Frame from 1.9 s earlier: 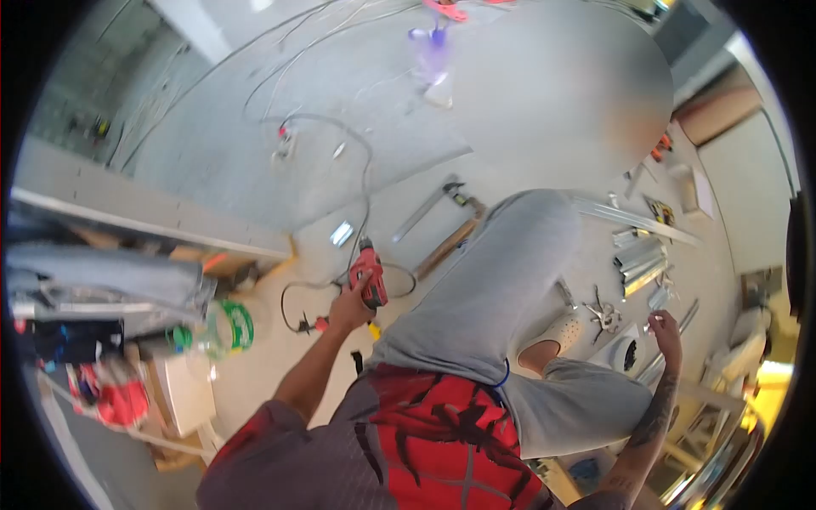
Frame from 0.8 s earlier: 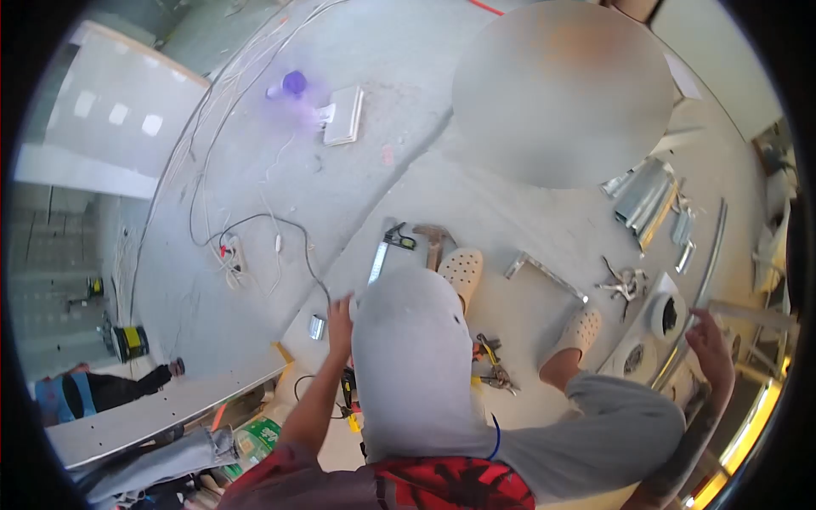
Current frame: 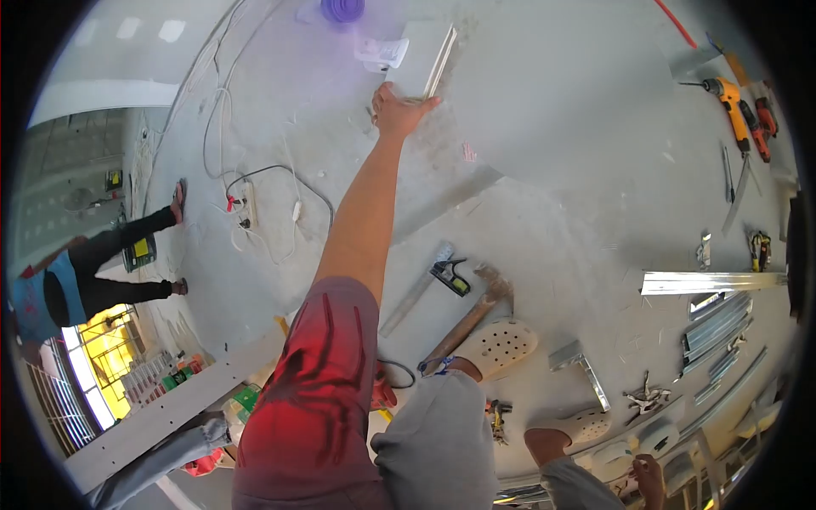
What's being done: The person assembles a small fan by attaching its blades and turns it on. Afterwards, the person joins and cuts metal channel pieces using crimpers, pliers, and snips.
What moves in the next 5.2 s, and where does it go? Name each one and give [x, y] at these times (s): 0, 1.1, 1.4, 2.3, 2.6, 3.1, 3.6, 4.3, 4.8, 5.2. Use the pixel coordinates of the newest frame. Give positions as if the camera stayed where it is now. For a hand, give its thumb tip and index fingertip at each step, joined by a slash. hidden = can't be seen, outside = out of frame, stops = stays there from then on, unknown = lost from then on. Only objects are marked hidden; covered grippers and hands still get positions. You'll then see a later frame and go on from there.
left hand: [437, 98]/[385, 82] [435, 126]/[411, 131] [391, 217]/[377, 204] [297, 208]/[292, 207] [289, 213]/[284, 215] outside outside unknown
right hand: [637, 461]/[639, 455] [644, 451]/[650, 442] [620, 476]/[626, 462] [640, 486]/[640, 486] [641, 488]/[644, 484] outside outside unknown

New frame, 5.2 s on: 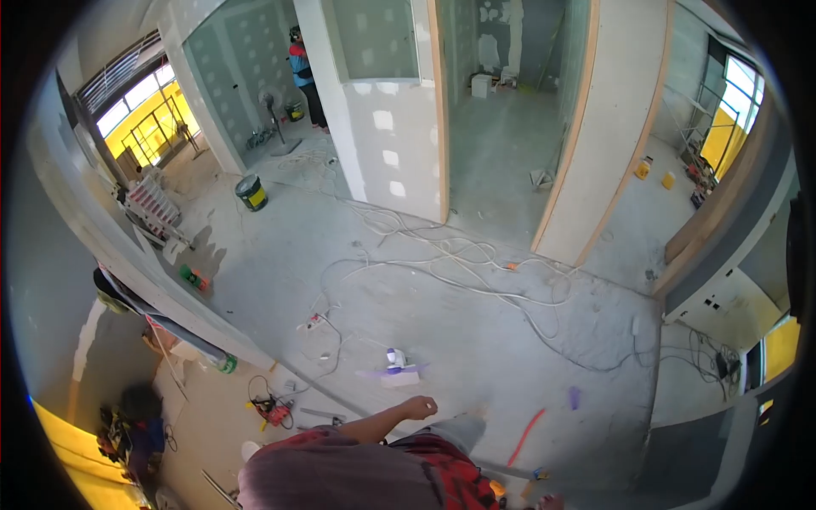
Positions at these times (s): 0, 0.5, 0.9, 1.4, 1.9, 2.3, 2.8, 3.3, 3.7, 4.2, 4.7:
translucent purple fan blade: [574, 398] [574, 398] [574, 398] [574, 398] [576, 395] [573, 400] [581, 405] [611, 395] [563, 385] [464, 409] [416, 370]
left hand: [434, 408]/[434, 408] [483, 396]/[481, 399] [577, 364]/[574, 366] [591, 401]/[585, 408] [584, 407]/[581, 410] [580, 406]/[570, 411] [581, 408]/[579, 407] [613, 395]/[609, 400] [549, 398]/[538, 392] [438, 420]/[442, 405] [395, 375]/[403, 365]
right hand: [542, 497]/[550, 491] [612, 421]/[613, 425] [640, 370]/[640, 366] [645, 388]/[635, 375] [645, 386]/[637, 375] [638, 391]/[630, 383] [637, 389]/[627, 381] [614, 392]/[599, 389] [568, 368]/[569, 368] [462, 333]/[462, 330] [395, 353]/[380, 357]

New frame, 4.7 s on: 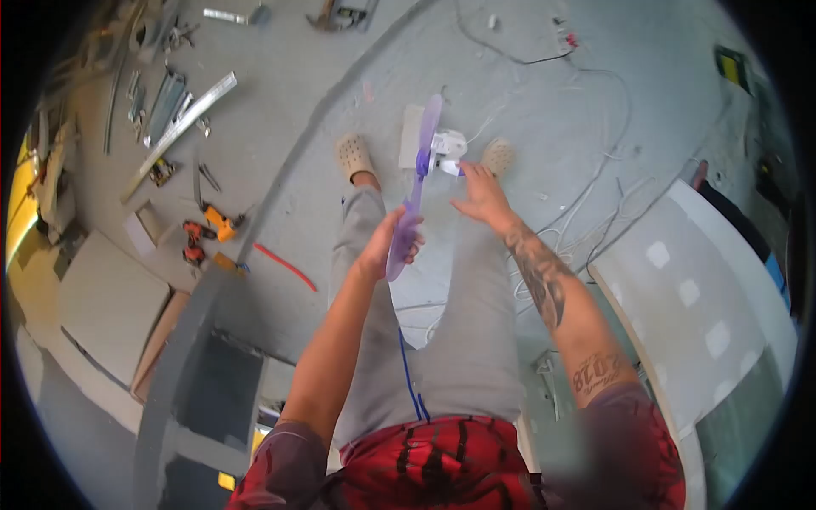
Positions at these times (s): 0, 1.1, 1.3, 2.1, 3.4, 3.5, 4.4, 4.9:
small white fan with purple rotor and board base: [436, 153] [426, 164] stops
translucent purple fan blade: [402, 240] [416, 206] [420, 201] [422, 191] [429, 195] stops
left hand: [402, 206]/[422, 217] [415, 175]/[430, 186] [420, 171]/[434, 183] [422, 163]/[434, 176] [425, 167]/[439, 180] [426, 169]/[439, 183] [426, 165]/[439, 179] [433, 163]/[443, 177]
right hand: [454, 198]/[459, 161] [430, 178]/[438, 151] [428, 178]/[437, 151] [433, 177]/[436, 149] [437, 178]/[438, 151] stops

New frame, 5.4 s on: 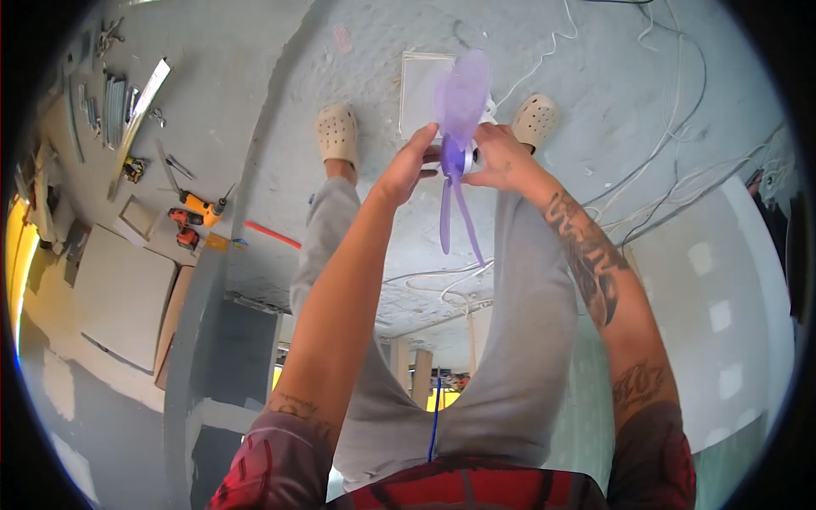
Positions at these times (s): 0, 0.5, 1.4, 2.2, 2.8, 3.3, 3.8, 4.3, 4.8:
small white fan with purple rotor and board base: [456, 147] [475, 144] [485, 144] [471, 146] [486, 140] [631, 129] [660, 136] [654, 144] [650, 109]
translucent purple fan blade: [468, 226] [491, 231] [510, 220] [496, 228] [515, 227] [685, 200] [705, 205] [688, 213] [701, 163]
left hand: [432, 127]/[438, 126] [463, 158]/[454, 124] [459, 177]/[454, 124] [411, 120]/[397, 104] [428, 94]/[417, 77] [476, 108]/[467, 97] [620, 39]/[615, 29] [636, 35]/[636, 30] outside
right hand: [466, 182]/[462, 140] [461, 193]/[468, 196] [472, 173]/[481, 189] [491, 182]/[489, 138] [500, 163]/[503, 136] [662, 153]/[665, 134] [691, 155]/[689, 138] [677, 178]/[683, 162] [676, 134]/[683, 128]

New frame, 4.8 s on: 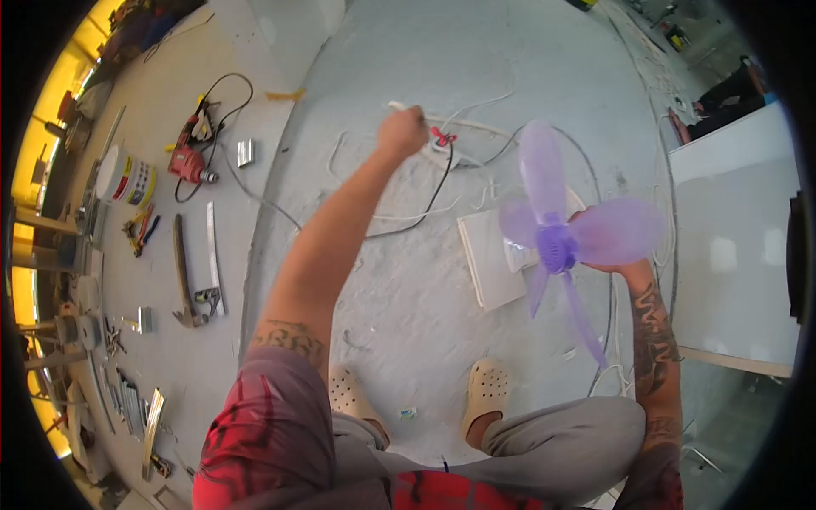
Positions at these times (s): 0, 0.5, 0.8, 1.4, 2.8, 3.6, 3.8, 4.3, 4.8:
translucent purple fan blade: [618, 232] [635, 215] [639, 215] [437, 371] stops
white cord with inline switch: [349, 197] [357, 193] [362, 185] [363, 206] [363, 207] [377, 179] [376, 179] [373, 208] [374, 209]
left hand: [420, 125]/[420, 118] [352, 190]/[365, 182] [351, 187]/[363, 182] [344, 203]/[363, 192] [346, 206]/[359, 187] [370, 188]/[385, 173] [372, 186]/[385, 170] [352, 185]/[360, 175] [337, 193]/[344, 187]
right hand: [575, 246]/[574, 231] [595, 243]/[588, 214] [600, 251]/[596, 224] [638, 276]/[650, 242] [624, 298]/[626, 278] [623, 293]/[624, 275] [622, 295]/[624, 279] [634, 307]/[634, 293] [638, 318]/[641, 306]

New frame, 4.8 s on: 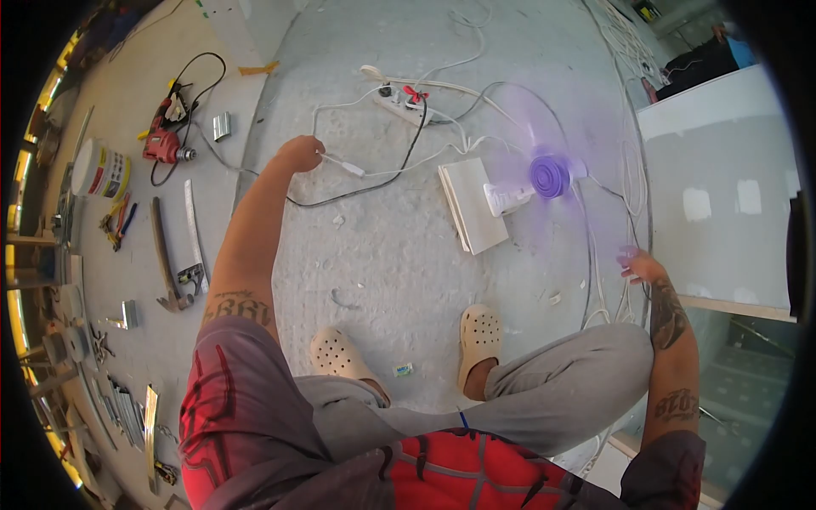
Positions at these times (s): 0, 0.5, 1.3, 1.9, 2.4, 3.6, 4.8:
white cord with inline switch: [352, 168] [352, 168] [361, 167] [361, 167] [354, 173] [352, 150] [342, 154]
left hand: [315, 155]/[321, 149] [316, 153]/[323, 149] [405, 223]/[432, 208] [480, 274]/[483, 231] [343, 173]/[352, 166] [340, 154]/[351, 141] [332, 160]/[340, 149]
right hand: [618, 256]/[620, 246] [623, 266]/[624, 258] [592, 191]/[581, 146] [569, 187]/[563, 163] stops

